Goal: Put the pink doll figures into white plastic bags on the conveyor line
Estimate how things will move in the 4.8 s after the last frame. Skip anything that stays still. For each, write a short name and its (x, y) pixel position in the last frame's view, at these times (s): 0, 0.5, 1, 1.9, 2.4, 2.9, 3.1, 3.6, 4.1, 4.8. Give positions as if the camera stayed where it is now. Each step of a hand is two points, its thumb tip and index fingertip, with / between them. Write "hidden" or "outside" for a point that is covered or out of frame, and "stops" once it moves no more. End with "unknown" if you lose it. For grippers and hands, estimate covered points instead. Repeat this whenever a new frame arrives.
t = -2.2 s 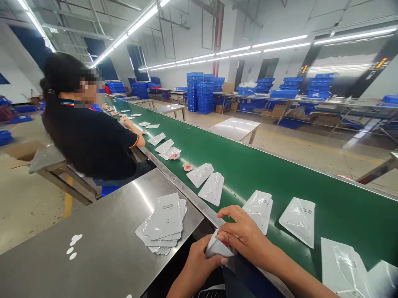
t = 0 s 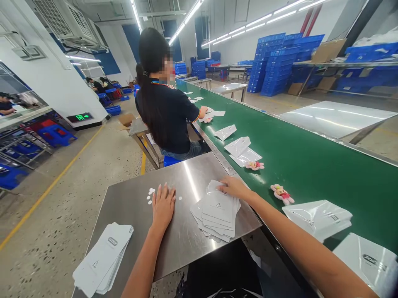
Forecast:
white plastic bag: (219, 203) (220, 216) (268, 228) (324, 255) (393, 256) outside stops
pink doll figure: (282, 195) (282, 195) (292, 209) hidden hidden hidden hidden hidden hidden hidden
white plastic bag: (247, 157) (247, 157) (247, 157) (247, 157) (247, 157) (247, 157) (284, 206) (306, 215) (302, 243) (334, 270)
pink doll figure: (254, 166) (254, 166) (254, 166) (254, 166) (254, 166) (254, 166) (254, 166) (254, 166) (346, 262) (303, 254)
left hand: (173, 198)/(175, 189) (222, 209)/(221, 195) (272, 223)/(269, 224) (340, 280)/(327, 253) (275, 209)/(277, 194) (287, 206)/(287, 208) (277, 192)/(280, 191) (299, 209)/(297, 189) (312, 235)/(307, 233) (319, 270)/(313, 264)
right hand: (218, 187)/(217, 185) (221, 196)/(216, 194) (293, 215)/(297, 209) (334, 282)/(327, 268) (394, 232)/outside (292, 212)/(289, 207) (295, 214)/(298, 213) (333, 232)/(330, 232) (388, 264)/(392, 273) (378, 276)/(363, 270)

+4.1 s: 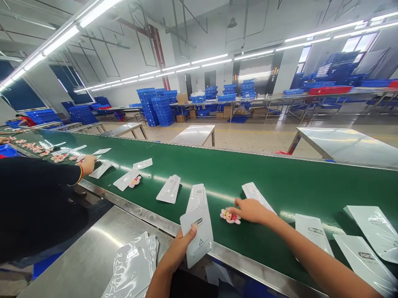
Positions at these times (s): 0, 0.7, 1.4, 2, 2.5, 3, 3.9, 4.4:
white plastic bag: (198, 234) (197, 245) (178, 234) (162, 181) stops
pink doll figure: (230, 216) (206, 239) hidden hidden hidden hidden hidden hidden
white plastic bag: (142, 164) (142, 164) (142, 164) (154, 169) (147, 167) (150, 227) (168, 235) (168, 244)
pink doll figure: (135, 180) (135, 180) (135, 180) (135, 180) (135, 180) (143, 191) (159, 210) hidden
left hand: (196, 225)/(201, 222) (206, 247)/(206, 244) (190, 232)/(187, 218) (157, 230)/(156, 223) (144, 222)/(143, 218) (148, 224)/(150, 221) (181, 233)/(179, 235) (185, 237)/(186, 233)
right hand: (227, 207)/(233, 209) (203, 232)/(204, 232) (179, 229)/(182, 233) (160, 175)/(160, 172) (153, 171)/(153, 171) (152, 217)/(147, 210) (166, 199)/(171, 200) (175, 252)/(179, 254)

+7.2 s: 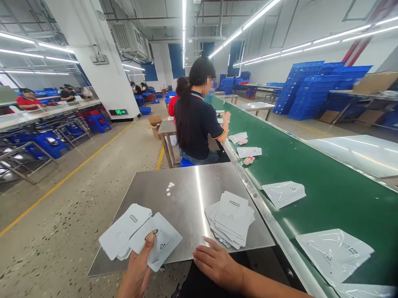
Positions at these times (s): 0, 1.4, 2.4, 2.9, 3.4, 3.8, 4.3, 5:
white plastic bag: (155, 240) (238, 196) (275, 207) (297, 218) (322, 230) hidden hidden hidden
pink doll figure: (249, 161) (260, 175) hidden hidden hidden hidden hidden hidden
white plastic bag: (124, 229) (124, 229) (124, 229) (124, 229) (122, 228) (169, 263) (143, 247) (189, 236)
left hand: (151, 232)/(150, 227) (248, 202)/(243, 201) (284, 218)/(283, 214) (171, 208)/(161, 197) (138, 226)/(135, 216) (168, 250)/(176, 248) (139, 241)/(139, 238) (198, 233)/(196, 230)
right hand: (200, 264)/(193, 263) (262, 166)/(263, 170) (283, 217)/(278, 218) unknown

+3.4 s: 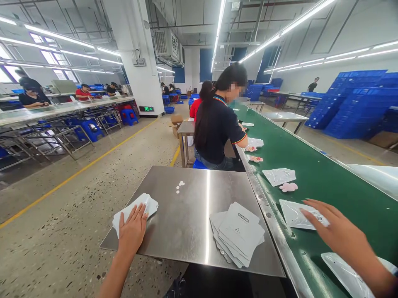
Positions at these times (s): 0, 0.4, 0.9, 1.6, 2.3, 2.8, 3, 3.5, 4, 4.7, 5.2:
white plastic bag: (134, 213) (169, 258) (148, 235) (192, 237) (258, 243) (317, 277) outside outside outside hidden hidden
pink doll figure: (288, 187) (288, 187) (288, 187) (288, 187) (326, 238) (357, 252) (375, 285) outside hidden hidden hidden
white plastic bag: (241, 227) (241, 227) (241, 227) (241, 227) (241, 227) (241, 227) (241, 227) (241, 227) (241, 227) (260, 237) (296, 269)
left hand: (146, 215)/(145, 205) (170, 245)/(177, 245) (145, 229)/(146, 226) (200, 236)/(199, 233) (246, 247)/(240, 243) (287, 272)/(281, 265) (320, 292)/(317, 279) outside outside/(342, 284) (261, 216)/(261, 216) (292, 255)/(290, 261)
right hand: (294, 209)/(293, 201) (176, 239)/(181, 238) (174, 222)/(175, 206) (209, 222)/(208, 223) (333, 226)/(346, 237) (359, 260)/(357, 249) outside/(378, 280) outside outside (286, 233)/(285, 218) (328, 242)/(328, 258)

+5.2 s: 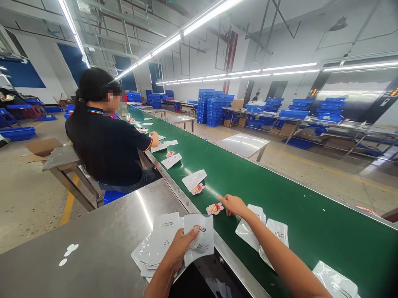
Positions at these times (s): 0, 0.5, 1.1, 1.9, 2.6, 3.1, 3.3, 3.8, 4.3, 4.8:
white plastic bag: (199, 238) (213, 237) (227, 240) (292, 246) (292, 246) (292, 246) (292, 246) (292, 246) (292, 246) hidden
pink doll figure: (215, 209) (219, 222) hidden hidden hidden hidden hidden hidden hidden hidden
white plastic bag: (165, 236) (165, 236) (165, 236) (199, 255) (218, 245) (219, 240) (214, 229) (222, 208) (236, 203) (236, 203)
pink doll figure: (198, 189) (198, 189) (198, 189) (198, 189) (232, 220) hidden hidden hidden hidden hidden
white plastic bag: hidden hidden hidden (166, 234) (166, 234) (166, 234) (166, 234) (167, 231) (178, 223) (181, 219)
pink doll figure: (170, 154) (170, 154) (170, 154) (170, 154) (170, 154) (170, 154) (170, 154) (170, 154) (170, 154) (187, 183)
left hand: (200, 226)/(203, 230) (217, 242)/(215, 235) (209, 238)/(211, 217) (194, 240)/(191, 216) (221, 253)/(217, 243) (226, 252)/(226, 239) (214, 244)/(215, 221) (163, 212)/(162, 214) (177, 211)/(181, 214) (187, 219)/(185, 219)
right hand: (217, 197)/(220, 206) (220, 211)/(224, 217) (232, 223)/(233, 232) (199, 234)/(200, 236) (233, 211)/(235, 218) (219, 257)/(219, 251) (214, 229)/(211, 228) (220, 191)/(220, 185) (182, 194)/(185, 197) (188, 178)/(191, 182)

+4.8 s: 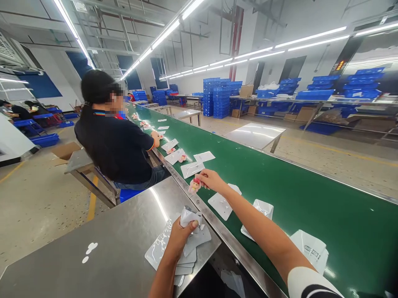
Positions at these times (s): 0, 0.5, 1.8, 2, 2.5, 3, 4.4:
white plastic bag: (191, 222) (203, 224) (237, 201) (241, 198) (253, 210) stops
pink doll figure: (195, 185) (212, 226) hidden hidden hidden hidden hidden
white plastic bag: (204, 156) (204, 156) (204, 156) (204, 156) (232, 167) (242, 171) (240, 234)
pink doll figure: (182, 157) (182, 157) (182, 157) (182, 157) (182, 157) (182, 157) (226, 210)
left hand: (198, 220)/(196, 220) (210, 225)/(208, 215) (201, 204)/(204, 198) (196, 207)/(200, 203) (202, 208)/(203, 203) (209, 211)/(209, 203) (228, 228)/(223, 223)
right hand: (197, 176)/(200, 181) (205, 205)/(209, 206) unknown

